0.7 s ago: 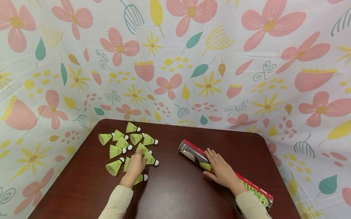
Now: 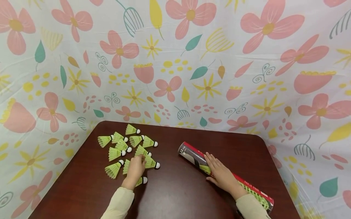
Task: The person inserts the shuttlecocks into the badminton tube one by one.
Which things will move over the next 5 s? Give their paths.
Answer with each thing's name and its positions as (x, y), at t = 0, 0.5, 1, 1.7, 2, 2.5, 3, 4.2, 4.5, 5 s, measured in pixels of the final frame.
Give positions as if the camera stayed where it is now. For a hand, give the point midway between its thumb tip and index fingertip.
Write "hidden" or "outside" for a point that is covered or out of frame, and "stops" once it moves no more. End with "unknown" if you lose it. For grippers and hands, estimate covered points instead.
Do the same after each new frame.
red badminton tube: (225, 176) (225, 177) (225, 177) (222, 174) (221, 174) (220, 172) (217, 172) (211, 171) stops
yellow shuttlecock: (151, 163) (152, 164) (153, 164) (152, 155) (154, 151) (158, 147) (163, 148) stops
left hand: (152, 160) (152, 160) (152, 162) (151, 155) (152, 152) (157, 149) (162, 149) (169, 152) stops
right hand: (211, 167) (211, 168) (211, 168) (210, 168) (208, 168) (208, 168) (206, 168) (201, 168) stops

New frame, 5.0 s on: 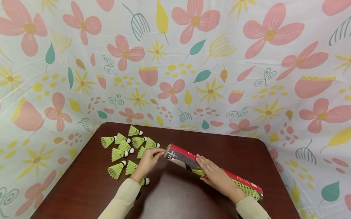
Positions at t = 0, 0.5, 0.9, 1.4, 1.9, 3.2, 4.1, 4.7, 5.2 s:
yellow shuttlecock: (141, 153) (141, 153) (141, 153) (145, 154) (145, 152) (157, 143) (165, 147) stops
left hand: (171, 153) (157, 145) (146, 144) (146, 150) (147, 151) (157, 142) (168, 148) (171, 150) (172, 151)

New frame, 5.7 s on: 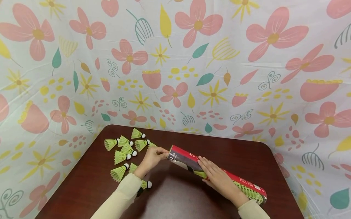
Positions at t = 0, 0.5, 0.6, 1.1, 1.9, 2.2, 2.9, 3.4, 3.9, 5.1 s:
yellow shuttlecock: (133, 168) (133, 168) (133, 168) (133, 168) (136, 172) (137, 171) (140, 167) (145, 159) (154, 151) (165, 152)
left hand: (175, 154) (166, 152) (162, 152) (147, 156) (136, 166) (138, 167) (141, 164) (145, 157) (153, 151) (168, 152)

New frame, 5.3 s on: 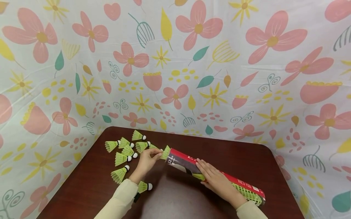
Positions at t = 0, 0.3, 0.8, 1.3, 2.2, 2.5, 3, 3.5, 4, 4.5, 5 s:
yellow shuttlecock: (144, 187) (144, 187) (144, 187) (144, 187) (144, 187) (144, 187) (144, 187) (142, 187) (144, 187) (144, 184) (145, 171)
left hand: (169, 154) (169, 155) (171, 157) (171, 158) (161, 160) (155, 163) (143, 170) (142, 181) (144, 180) (146, 178) (145, 166)

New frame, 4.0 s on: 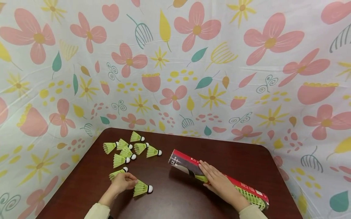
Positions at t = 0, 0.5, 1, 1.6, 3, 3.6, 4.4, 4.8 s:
yellow shuttlecock: (143, 189) (143, 185) (143, 173) (152, 158) (165, 154) (166, 156) (167, 158) hidden
left hand: (143, 182) (144, 179) (144, 167) (152, 154) (167, 150) (170, 153) (173, 156) (169, 156)

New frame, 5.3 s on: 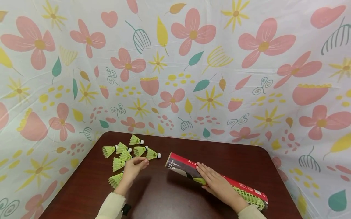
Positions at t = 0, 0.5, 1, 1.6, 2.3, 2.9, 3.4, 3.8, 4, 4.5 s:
yellow shuttlecock: (116, 180) (116, 180) (116, 180) (119, 177) (119, 178) (122, 175) (128, 172) (133, 167) (138, 164) (152, 158)
left hand: (153, 160) (129, 163) (119, 174) (117, 176) (118, 178) (121, 177) (126, 174) (131, 170) (136, 166) (150, 160)

